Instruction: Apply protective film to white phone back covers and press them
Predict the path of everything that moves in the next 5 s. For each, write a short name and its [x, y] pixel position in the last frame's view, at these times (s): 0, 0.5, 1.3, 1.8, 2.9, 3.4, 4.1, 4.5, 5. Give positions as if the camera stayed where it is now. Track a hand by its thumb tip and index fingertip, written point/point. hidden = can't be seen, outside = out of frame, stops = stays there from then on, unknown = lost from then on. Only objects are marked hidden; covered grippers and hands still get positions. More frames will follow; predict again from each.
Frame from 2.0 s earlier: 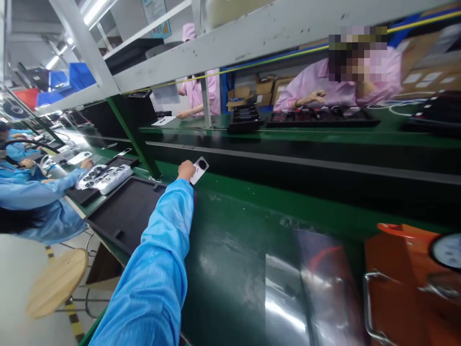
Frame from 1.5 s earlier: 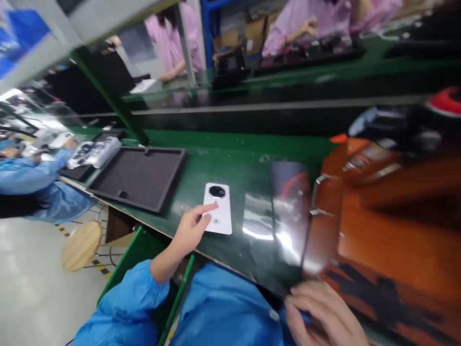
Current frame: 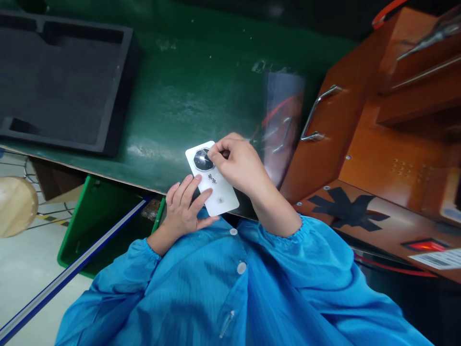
white phone back cover: [212, 179] [212, 179] [211, 179] [211, 178] [211, 178] [208, 179] outside outside outside
left hand: [218, 217]/[211, 190] [218, 218]/[210, 190] [217, 218]/[209, 190] [217, 218]/[209, 189] [218, 217]/[210, 188] [213, 211]/[208, 190] [214, 176]/[220, 170] [211, 174]/[216, 173] [211, 172]/[216, 172]
right hand: [212, 152]/[209, 158] [214, 151]/[212, 157] [214, 150]/[212, 155] [214, 149]/[212, 155] [214, 151]/[211, 149] [225, 192]/[214, 180] outside outside unknown

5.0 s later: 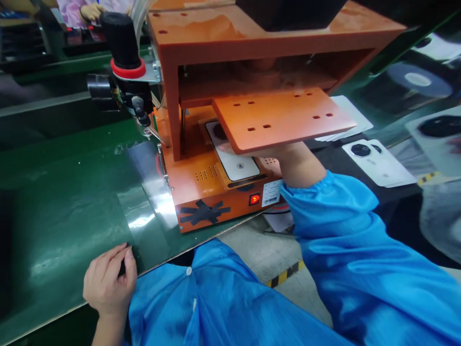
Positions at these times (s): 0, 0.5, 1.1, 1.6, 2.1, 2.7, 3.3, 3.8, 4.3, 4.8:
clear film backing sheet: [145, 229] [145, 229] [145, 229] [145, 229] [145, 229] [136, 227] [119, 242] [121, 241] [126, 266] [136, 261]
left hand: [128, 250]/[129, 248] [127, 254]/[128, 250] [200, 206]/[165, 179] [204, 210]/[167, 183] [143, 253]/[143, 244] [118, 242]/[127, 248] [109, 226]/[116, 223] [108, 232]/[115, 232] [119, 259]/[128, 254] [127, 262]/[135, 255]

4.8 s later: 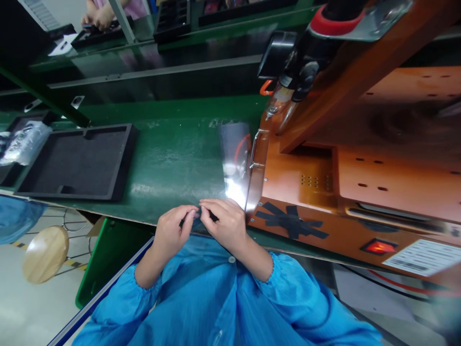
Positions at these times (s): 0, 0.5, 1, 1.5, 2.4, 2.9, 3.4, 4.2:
clear film backing sheet: [198, 215] [122, 244] hidden hidden hidden hidden hidden hidden
left hand: [193, 212]/[198, 211] [126, 225]/[124, 232] [154, 234]/[152, 242] [198, 221]/[200, 206] [194, 218]/[195, 200] [182, 204]/[183, 209] [181, 206]/[184, 203] [117, 115]/[110, 111]
right hand: [205, 206]/[199, 207] [211, 203]/[204, 210] [211, 200]/[205, 207] [211, 197]/[204, 199] [200, 211]/[192, 202] [205, 201]/[203, 201] [205, 204]/[202, 211] unknown

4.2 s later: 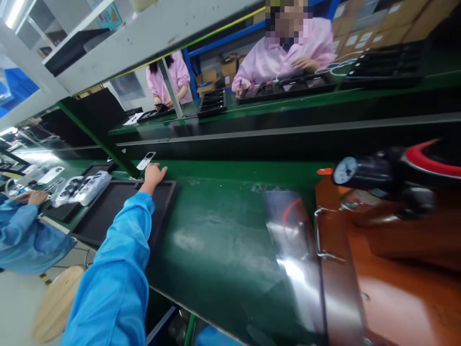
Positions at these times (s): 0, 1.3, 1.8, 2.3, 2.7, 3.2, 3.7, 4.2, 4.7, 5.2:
white phone back cover: [146, 161] hidden [183, 160] [175, 158] [224, 286] [242, 315] [242, 306] stops
round clear protective film: hidden hidden hidden hidden [257, 330] [239, 275] [232, 275] stops

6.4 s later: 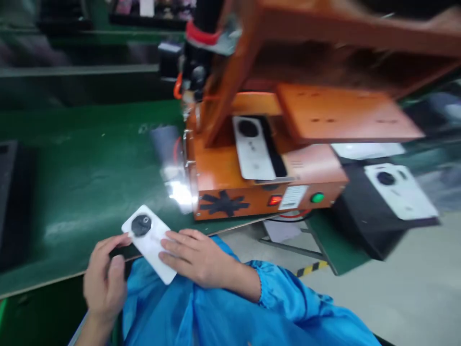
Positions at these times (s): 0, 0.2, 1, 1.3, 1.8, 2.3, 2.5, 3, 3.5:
white phone back cover: [253, 147] [253, 147] [247, 190] [227, 247] [231, 247] [243, 238] [240, 231] hidden hidden
white phone back cover: [153, 243] [199, 273] [299, 157] [263, 146] [268, 146] [270, 152] stops
left hand: [122, 253]/[128, 236] [162, 205]/[165, 207] [248, 187]/[234, 201] [211, 249]/[214, 246] [213, 249]/[217, 244] [225, 240]/[223, 243] [222, 233]/[219, 238] stops
right hand: [175, 265]/[162, 258] [219, 292]/[205, 284] [309, 164]/[286, 155] [277, 165]/[262, 154] [269, 170]/[269, 153] [337, 201]/[344, 184] [315, 211]/[333, 195] [310, 209]/[327, 193] [310, 209]/[326, 193]

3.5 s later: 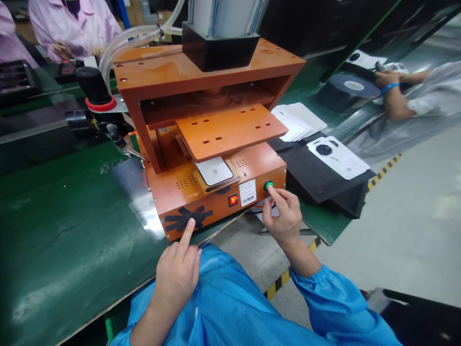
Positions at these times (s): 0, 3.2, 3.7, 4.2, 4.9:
clear film backing sheet: hidden hidden [124, 232] [123, 251] [124, 240]
left hand: [196, 248]/[195, 254] [144, 252]/[147, 247] [146, 266]/[144, 250] [95, 280]/[99, 268] [130, 269]/[128, 261]
right hand: [266, 200]/[269, 185] [283, 129]/[294, 121] [178, 270]/[171, 274] [175, 263]/[170, 268] [127, 264]/[119, 266]

